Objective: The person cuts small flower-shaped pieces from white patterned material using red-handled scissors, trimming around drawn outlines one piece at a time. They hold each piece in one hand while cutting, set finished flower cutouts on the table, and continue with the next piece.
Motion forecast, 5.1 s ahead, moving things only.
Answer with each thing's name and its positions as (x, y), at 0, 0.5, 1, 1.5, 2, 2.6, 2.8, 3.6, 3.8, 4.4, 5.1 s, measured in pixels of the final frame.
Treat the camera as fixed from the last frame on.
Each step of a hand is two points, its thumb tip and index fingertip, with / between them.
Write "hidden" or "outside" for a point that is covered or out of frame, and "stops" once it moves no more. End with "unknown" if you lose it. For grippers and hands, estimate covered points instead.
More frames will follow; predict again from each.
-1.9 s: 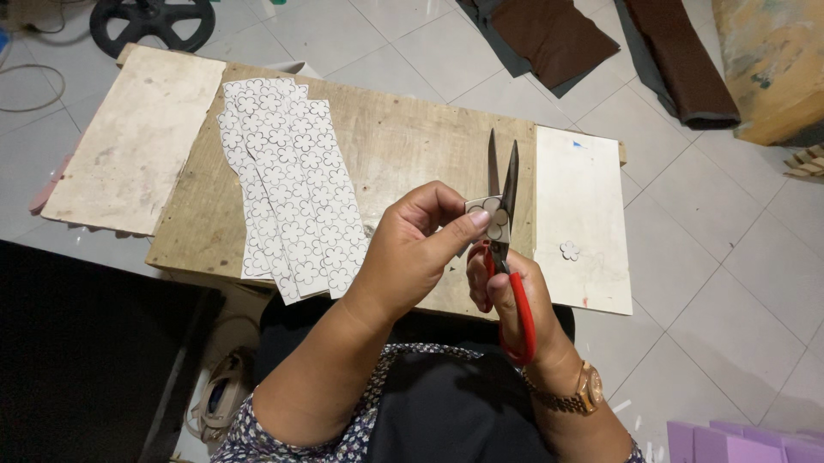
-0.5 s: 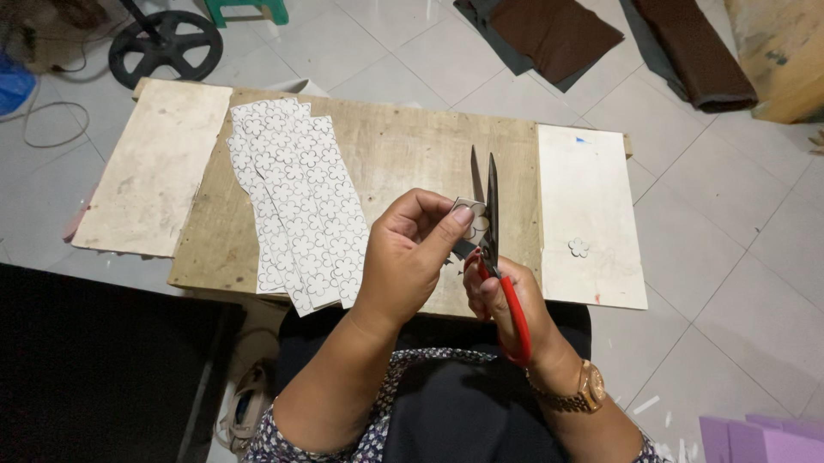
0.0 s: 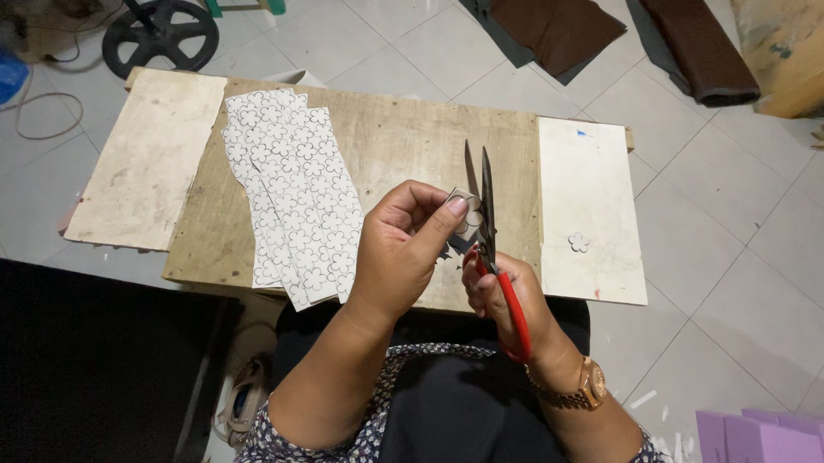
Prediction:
small white piece with flower outline: (465, 212) (462, 208) (459, 205) (442, 198) (454, 202) (461, 206) (460, 206) (460, 195) (459, 193) (448, 193) (446, 193)
left hand: (456, 206)/(457, 207) (457, 204)/(456, 207) (454, 201)/(454, 203) (447, 195)/(450, 191) (454, 205)/(459, 184) (461, 208)/(462, 193) (460, 207)/(461, 193) (463, 209)/(446, 175) (460, 208)/(438, 169) (453, 203)/(428, 167) (449, 203)/(423, 170)
right hand: (490, 279)/(470, 288) (487, 280)/(468, 285) (483, 274)/(469, 284) (473, 272)/(468, 286) (477, 291)/(456, 279) (479, 284)/(460, 283) (479, 281)/(461, 283) (483, 277)/(469, 286) (483, 276)/(470, 288) (478, 287)/(459, 285) (480, 284)/(457, 283)

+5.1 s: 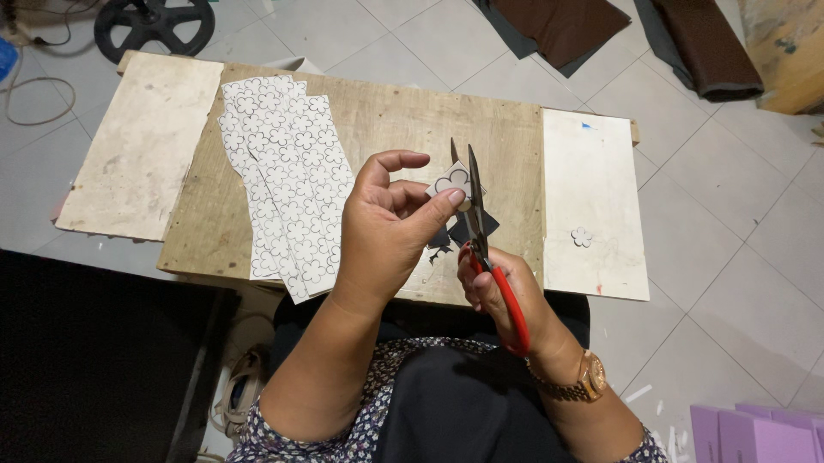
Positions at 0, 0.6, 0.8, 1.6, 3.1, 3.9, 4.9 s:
red-handled scissors: (479, 244) (476, 247) (475, 247) (475, 246) (496, 251) (491, 250) (483, 247)
small white piece with flower outline: (451, 185) (451, 188) (451, 188) (456, 193) (485, 219) (479, 219) (460, 215)
left hand: (454, 196)/(427, 162) (450, 193)/(416, 156) (447, 190)/(415, 155) (449, 194)/(419, 161) (482, 222)/(475, 220) (472, 214)/(469, 219) (459, 206)/(459, 207)

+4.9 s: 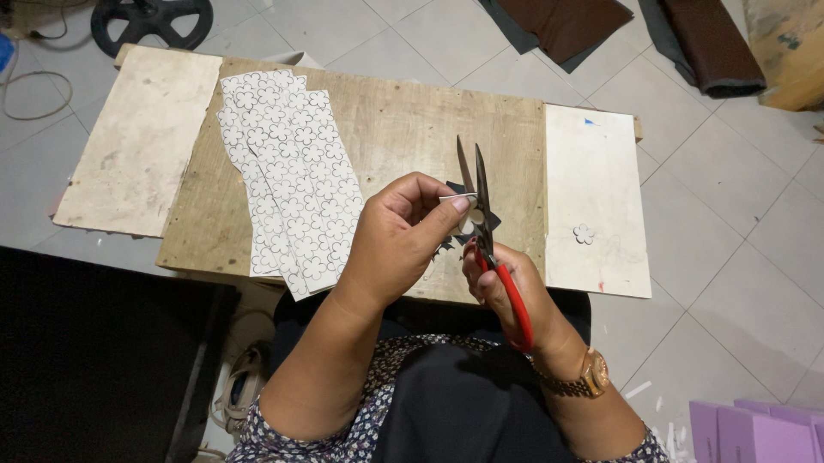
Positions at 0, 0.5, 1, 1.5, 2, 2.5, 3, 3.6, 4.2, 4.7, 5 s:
small white piece with flower outline: (462, 212) (456, 207) (447, 197) (447, 197) (442, 186) (452, 187) stops
left hand: (461, 203)/(461, 204) (453, 197)/(454, 201) (452, 194)/(456, 182) (457, 197)/(456, 183) (449, 198)/(445, 171) (457, 197)/(448, 171) (459, 196)/(450, 173) (456, 195)/(446, 174) (446, 192)/(431, 167) stops

